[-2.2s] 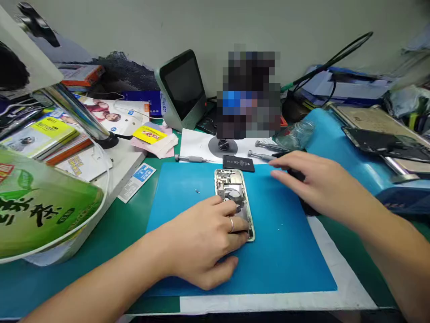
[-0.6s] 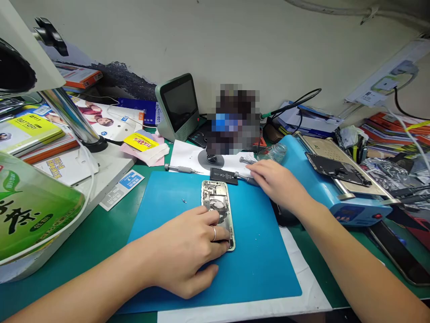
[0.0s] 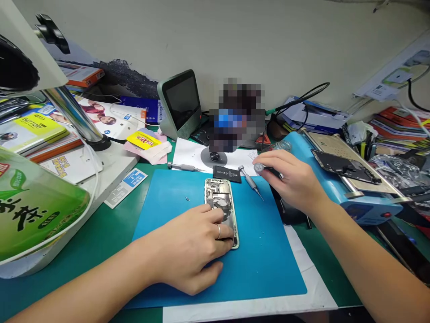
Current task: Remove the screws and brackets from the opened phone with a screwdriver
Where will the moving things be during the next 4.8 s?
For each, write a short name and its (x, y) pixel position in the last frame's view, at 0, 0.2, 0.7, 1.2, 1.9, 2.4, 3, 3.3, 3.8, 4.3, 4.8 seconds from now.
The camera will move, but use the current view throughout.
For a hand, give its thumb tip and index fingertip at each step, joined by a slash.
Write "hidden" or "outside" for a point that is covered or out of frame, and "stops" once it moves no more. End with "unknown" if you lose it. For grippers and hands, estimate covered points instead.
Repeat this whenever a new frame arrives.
dark gray precision screwdriver: (265, 169) (273, 184) (299, 223) (299, 243) (281, 190) (245, 181) stops
silver precision screwdriver: (184, 167) (184, 167) (184, 167) (184, 167) (184, 167) (184, 167) (182, 161) (292, 219) (303, 246) (301, 244) (289, 225)
left hand: (223, 266)/(231, 255) (222, 267)/(233, 254) (220, 264)/(228, 254) (222, 266)/(231, 258) (223, 264)/(232, 254) (222, 261)/(226, 250) (221, 262)/(229, 251) (221, 263)/(230, 252) (222, 263)/(233, 252) (224, 260)/(234, 250) (232, 240)/(232, 230)
right hand: (259, 167)/(252, 164) (264, 184)/(255, 178) (290, 223)/(291, 215) (286, 245)/(288, 237) (278, 196)/(270, 183) (238, 162)/(238, 165) (197, 166)/(189, 163) (272, 223)/(286, 212) (288, 243)/(293, 238) (287, 242)/(292, 238) (269, 228)/(274, 221)

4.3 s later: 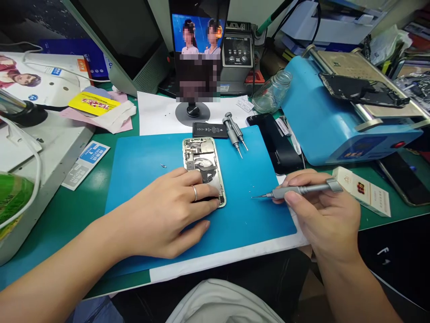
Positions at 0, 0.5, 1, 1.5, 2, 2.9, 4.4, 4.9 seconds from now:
silver precision screwdriver: (300, 190) (284, 171) (253, 141) (254, 147) (256, 146) (257, 148) (262, 147) (269, 140)
left hand: (210, 219)/(223, 207) (215, 199)/(216, 189) (205, 177)/(203, 178) (206, 177)/(204, 179) (204, 176)/(206, 174) (204, 178)/(204, 177) (202, 173)/(207, 178) (203, 168)/(206, 174)
right hand: (283, 190)/(290, 186) (257, 179)/(263, 169) (232, 153)/(237, 146) (232, 159)/(239, 149) (234, 158)/(241, 150) (234, 158)/(241, 148) (237, 159)/(245, 148) (248, 154)/(254, 138)

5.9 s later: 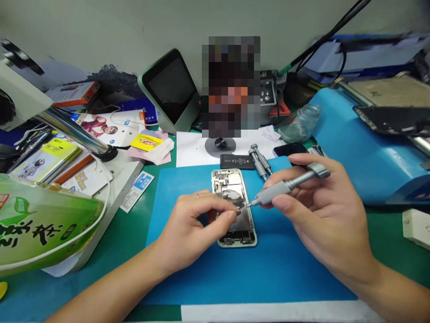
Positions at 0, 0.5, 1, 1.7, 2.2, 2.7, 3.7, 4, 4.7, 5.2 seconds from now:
silver precision screwdriver: (288, 186) (297, 188) (294, 187) (310, 183) (308, 185) (307, 186) (296, 176) (296, 176) (273, 207) (268, 211)
left hand: (236, 211)/(238, 220) (235, 208)/(240, 218) (233, 206)/(239, 217) (237, 227)/(244, 219) (239, 258)/(248, 241) (239, 262)/(248, 241) (243, 264)/(248, 242) (243, 266)/(252, 240) (242, 264)/(249, 240) (239, 261)/(244, 243)
right hand: (270, 193)/(288, 159) (277, 197)/(325, 155) (275, 197)/(326, 158) (281, 194)/(342, 155) unknown

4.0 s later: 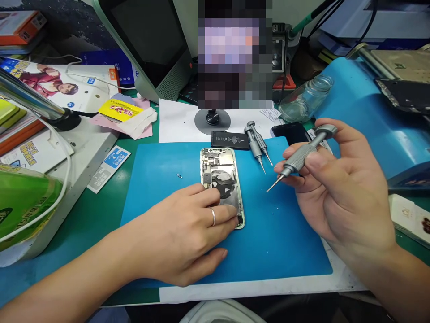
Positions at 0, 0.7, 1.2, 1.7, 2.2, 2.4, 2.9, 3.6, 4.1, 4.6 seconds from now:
silver precision screwdriver: (303, 155) (273, 191) (266, 195) (265, 194) (261, 209) (264, 209) (273, 216) (271, 216) stops
left hand: (229, 250)/(241, 224) (229, 249)/(238, 223) (226, 246)/(232, 226) (227, 247)/(231, 228) (226, 247)/(227, 229) (228, 248)/(232, 226) (236, 257)/(236, 229) (235, 250)/(238, 225) (235, 251)/(234, 228) (235, 253)/(238, 227)
right hand: (303, 152)/(318, 123) (259, 202)/(275, 154) (253, 205)/(261, 163) (252, 206)/(261, 166) (249, 213)/(250, 180) (262, 218)/(263, 180) (280, 220)/(273, 211) (275, 218)/(274, 210) (278, 217)/(276, 214) (279, 217)/(273, 211)

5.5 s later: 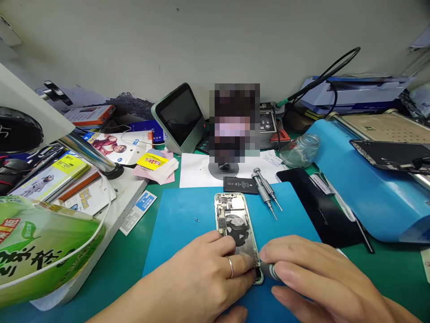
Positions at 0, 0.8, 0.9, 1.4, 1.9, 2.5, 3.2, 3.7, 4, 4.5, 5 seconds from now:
silver precision screwdriver: (273, 271) (274, 270) (275, 268) (310, 241) (329, 225) (365, 270) (340, 265) (282, 223) (259, 216) (258, 218) (264, 217)
left hand: (252, 311)/(247, 286) (250, 314)/(245, 290) (250, 314)/(245, 290) (246, 307)/(248, 285) (248, 310)/(262, 276) (257, 322)/(258, 277) (250, 290)/(254, 266) (253, 276)/(245, 259) (250, 268)/(239, 253) (249, 267)/(243, 260) (244, 264)/(244, 264)
right hand: (285, 278)/(276, 274) (284, 271)/(271, 269) (282, 272)/(270, 267) (301, 234)/(310, 202) (323, 230)/(347, 201) (340, 264)/(405, 265) (320, 263)/(360, 249) (276, 209)/(279, 186) (252, 202)/(255, 184) (252, 205)/(256, 187) (258, 211)/(267, 183)

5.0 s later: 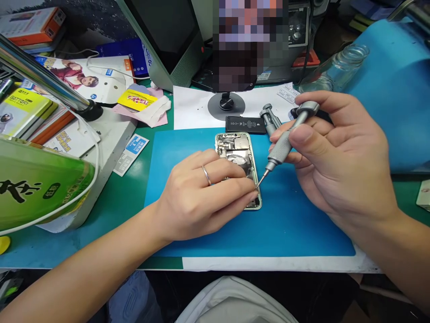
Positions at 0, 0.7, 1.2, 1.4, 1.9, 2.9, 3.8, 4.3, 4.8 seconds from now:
silver precision screwdriver: (286, 141) (296, 137) (297, 137) (298, 136) (304, 137) (306, 137) (309, 138) (310, 137) (306, 155)
left hand: (254, 190)/(254, 190) (250, 183)/(257, 182) (250, 181)/(253, 182) (250, 182)/(255, 183) (248, 181)/(247, 185) (246, 179)/(251, 189) (245, 178)/(251, 189) (244, 180)/(251, 188) (244, 204)/(243, 183)
right hand: (284, 127)/(297, 100) (288, 130)/(315, 102) (297, 131)/(319, 99) (297, 132)/(319, 98) (297, 137)/(331, 96) (300, 134)/(332, 101) (302, 135)/(343, 97) (304, 135)/(342, 97) (271, 171)/(313, 120)

